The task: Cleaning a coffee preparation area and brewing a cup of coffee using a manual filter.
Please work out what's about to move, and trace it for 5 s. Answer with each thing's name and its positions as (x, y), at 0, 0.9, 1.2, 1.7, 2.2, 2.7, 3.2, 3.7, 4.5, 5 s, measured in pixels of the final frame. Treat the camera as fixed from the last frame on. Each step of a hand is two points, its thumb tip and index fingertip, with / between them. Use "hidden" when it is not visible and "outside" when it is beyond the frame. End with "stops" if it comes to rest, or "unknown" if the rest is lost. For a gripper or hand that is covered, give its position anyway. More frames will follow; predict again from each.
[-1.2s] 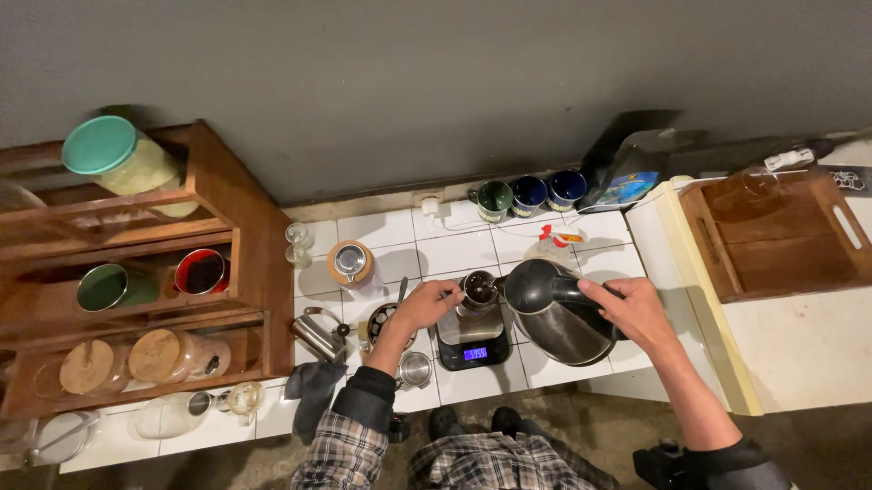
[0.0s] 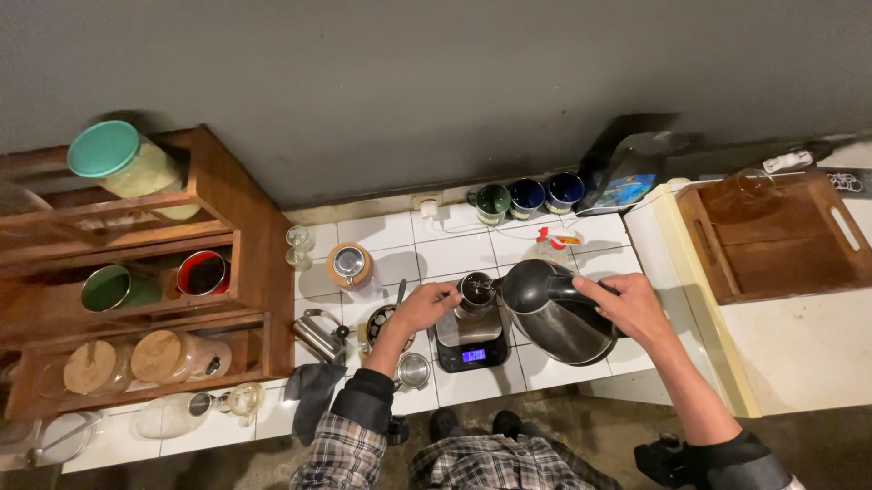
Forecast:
steel electric kettle with black lid and handle: (559, 310) (557, 321) (554, 327) (609, 328) (628, 308) (612, 308) stops
left hand: (459, 298)/(454, 303) (459, 302)/(454, 306) (459, 303)/(446, 289) (463, 306)/(448, 298) (468, 330)/(456, 323) (446, 347)/(436, 340) (404, 362)/(400, 368) (344, 380)/(339, 389) (337, 291)/(312, 276) (355, 264)/(324, 241)
right hand: (580, 284)/(593, 310) (593, 303)/(599, 329) (610, 317)/(606, 337) (670, 329)/(662, 352) (689, 318)/(677, 339) (670, 333)/(655, 342) (631, 327)/(625, 334) (463, 353)/(464, 357) (357, 312)/(356, 296) (370, 302)/(369, 287)

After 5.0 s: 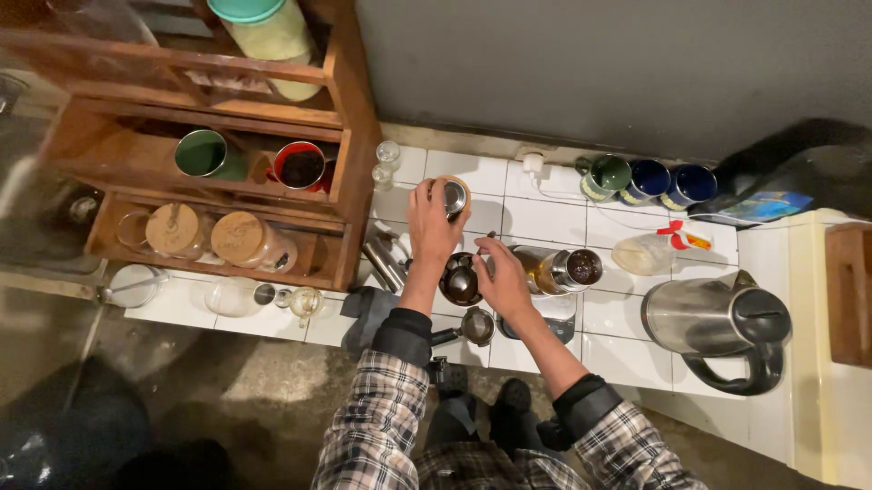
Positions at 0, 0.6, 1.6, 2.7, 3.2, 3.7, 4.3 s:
round metal coffee filter lid: (451, 197) (453, 205) (577, 271) (569, 276) stops
portafilter with black handle: (466, 329) (466, 329) (466, 329) (466, 329) (466, 329) (466, 329) (455, 346)
left hand: (467, 211)/(444, 178) (469, 220)/(447, 191) (588, 298)/(598, 256) (594, 287)/(589, 276) (554, 343)/(545, 334) (480, 374)/(457, 339) (450, 357)/(445, 341)
right hand: (476, 258)/(478, 242) (489, 275)/(488, 261) (614, 277)/(611, 262) (626, 309)/(623, 326) (617, 353)/(615, 350) (583, 377)/(588, 374) (575, 376)/(580, 383)

